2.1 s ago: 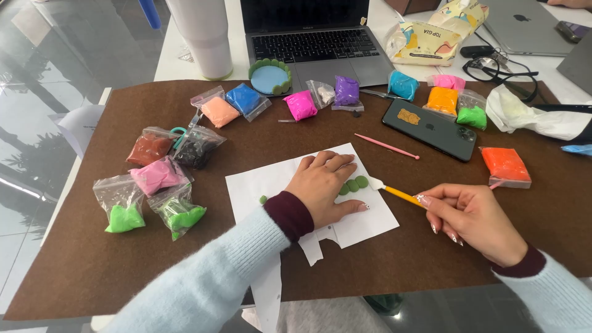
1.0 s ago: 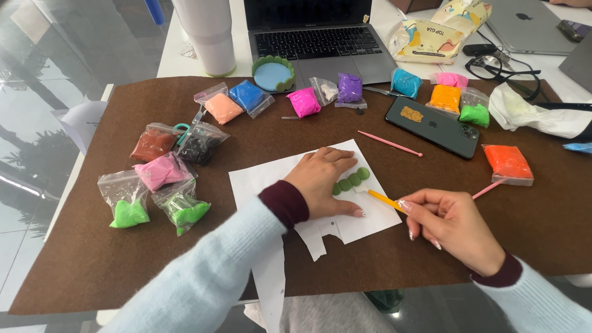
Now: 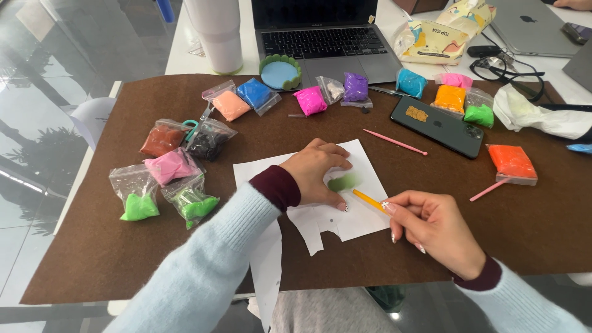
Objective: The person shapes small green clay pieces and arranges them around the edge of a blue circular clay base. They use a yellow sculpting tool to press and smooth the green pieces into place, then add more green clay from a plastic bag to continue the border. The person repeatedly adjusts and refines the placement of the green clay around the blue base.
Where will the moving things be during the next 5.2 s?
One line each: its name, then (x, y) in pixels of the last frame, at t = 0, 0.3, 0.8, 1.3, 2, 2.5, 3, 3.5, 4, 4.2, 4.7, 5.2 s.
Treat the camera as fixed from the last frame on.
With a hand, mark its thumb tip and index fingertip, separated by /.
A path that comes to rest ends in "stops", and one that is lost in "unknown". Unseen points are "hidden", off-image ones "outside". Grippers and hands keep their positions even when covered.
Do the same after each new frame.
yellow sculpting tool: (383, 208) (395, 206) (417, 181) stops
strip of green clay beads: (342, 183) (330, 171) (301, 128) (268, 113) (258, 102) (251, 109) (325, 213) (341, 224) (337, 219) (337, 211) (335, 207) (332, 205)
blue clay base with green border: (279, 73) (279, 73) (279, 73) (283, 77) (285, 62) (332, 170) (329, 184) stops
torn white paper sheet: (314, 213) (314, 199) stops
left hand: (343, 208)/(351, 168) (342, 195)/(341, 179) (325, 144)/(317, 142) (295, 130)/(294, 123) (289, 117)/(286, 108) (284, 123)/(281, 111) (330, 227)/(324, 198) (318, 225)/(329, 204) (319, 227)/(305, 221) (316, 216)/(308, 213) (313, 214)/(306, 211) (315, 207)/(304, 208)
right hand: (388, 207)/(383, 218) (402, 207)/(394, 210) (403, 105)/(399, 100) (287, 59)/(293, 62) (293, 37)/(293, 38) (331, 143)/(324, 139) (352, 222)/(342, 200) (355, 225)/(355, 217) (354, 222)/(353, 215) (354, 218)/(352, 209) (372, 224)/(366, 207) (339, 215)/(335, 194)

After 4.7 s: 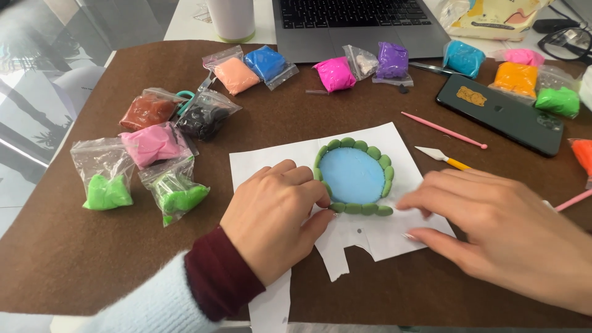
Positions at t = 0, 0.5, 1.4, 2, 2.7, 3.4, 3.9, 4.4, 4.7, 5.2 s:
strip of green clay beads: (362, 209) (361, 205) (356, 204) (361, 203) (375, 198) (378, 195) (371, 198) (355, 198) (353, 198) (360, 195)
left hand: (328, 215)/(319, 211) (332, 206)/(316, 207) (323, 191)/(331, 193) (358, 223)/(365, 186) (366, 212)/(364, 194) (375, 204)/(359, 193) (372, 216)/(366, 182) (355, 222)/(350, 172) (357, 220)/(348, 178) (363, 210)/(365, 173)
right hand: (410, 235)/(402, 211) (366, 220)/(361, 191) (344, 205)/(349, 202) (392, 222)/(406, 206) (385, 207)/(390, 197) (390, 198)/(385, 172) (385, 198)/(377, 172) (362, 204)/(368, 178) (360, 201)/(364, 178) (389, 190)/(377, 169)

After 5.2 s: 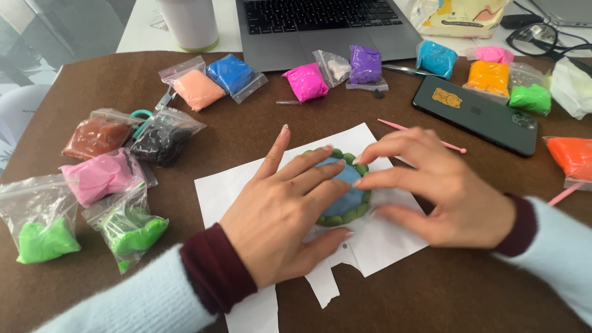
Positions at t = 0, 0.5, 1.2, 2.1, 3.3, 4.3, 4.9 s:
strip of green clay beads: (343, 217) (357, 212) (357, 209) (359, 212) (341, 218) (348, 216) hidden
left hand: (347, 233)/(346, 192) (369, 215)/(355, 206) (363, 214)/(360, 204) (365, 237)/(358, 188) (325, 217)/(325, 211) (344, 241)/(346, 152) (335, 218)/(286, 142)
right hand: (374, 208)/(359, 187) (384, 191)/(377, 196) (382, 191)/(377, 198) (402, 166)/(367, 170) (353, 221)/(356, 214) (388, 165)/(369, 137) (348, 171)/(347, 159)

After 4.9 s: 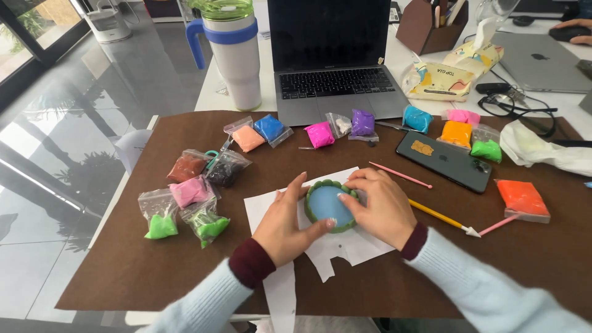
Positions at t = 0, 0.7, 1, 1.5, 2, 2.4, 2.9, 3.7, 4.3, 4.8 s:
yellow sculpting tool: (433, 214) (433, 214) (433, 214) (433, 214) (433, 214) (433, 214) (433, 214) (433, 214) (434, 209) (399, 237)
blue clay base with green border: (331, 205) (331, 173) (325, 162) (344, 181) (344, 220) stops
left hand: (331, 225)/(303, 176) (301, 142)/(330, 156) (282, 135)/(319, 133) (298, 171)/(285, 151) (340, 246)/(342, 236) (340, 247)/(342, 241) (340, 245)/(340, 240) (318, 243)/(338, 218) (343, 252)/(358, 230) (334, 250)/(354, 237)
right hand: (345, 197)/(345, 190) (338, 150)/(337, 132) (350, 208)/(345, 164) (354, 205)/(352, 193) (352, 251)/(351, 238) (351, 248)/(354, 242) (352, 245)/(354, 239) (346, 245)/(351, 240) (443, 222)/(447, 221) (371, 254)/(372, 248)

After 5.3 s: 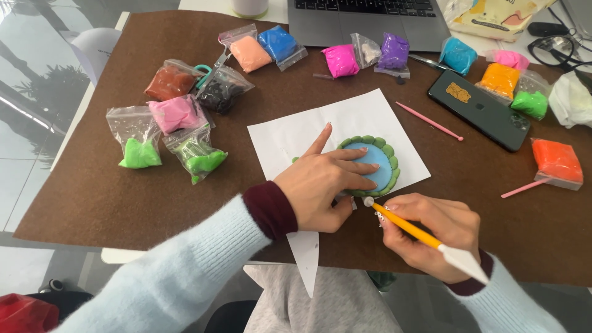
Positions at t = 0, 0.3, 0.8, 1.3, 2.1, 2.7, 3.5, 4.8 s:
yellow sculpting tool: (418, 234) (444, 233) (443, 230) (439, 236) (438, 239) (463, 214) (504, 237) (485, 194)
blue clay base with green border: (366, 166) (367, 167) (368, 166) (368, 165) (369, 166) (373, 171) (377, 180) (377, 180)
torn white paper sheet: (333, 141) (333, 141) (333, 141) (333, 141) (333, 141) (333, 141) (323, 168) (330, 172)
left hand: (340, 201)/(374, 194) (341, 202)/(376, 186) (350, 197)/(357, 191) (350, 198)/(359, 190) (349, 198)/(360, 188) (347, 179)/(360, 164) (382, 139)/(370, 90) (366, 259)/(352, 238)
right hand: (387, 211)/(395, 214) (395, 214)/(408, 216) (397, 211)/(406, 214) (398, 207)/(405, 215) (397, 209)/(404, 212) (406, 205)/(416, 208) (526, 234)/(464, 218) (387, 305)/(387, 258)

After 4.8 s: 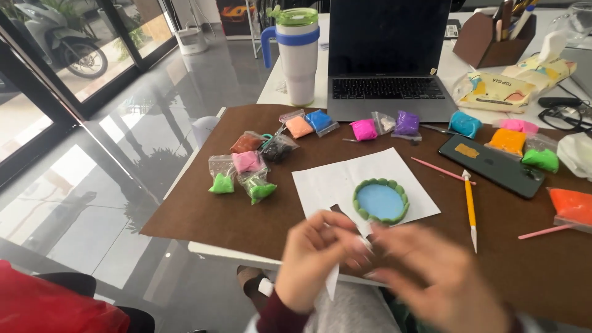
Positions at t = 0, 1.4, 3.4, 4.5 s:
plastic bag of green clay: (257, 186) (330, 252) outside outside
left hand: (361, 242)/(353, 230) (333, 269)/(325, 226) outside outside/(390, 322)
right hand: (375, 275)/(370, 231) (367, 266)/(350, 258) outside outside

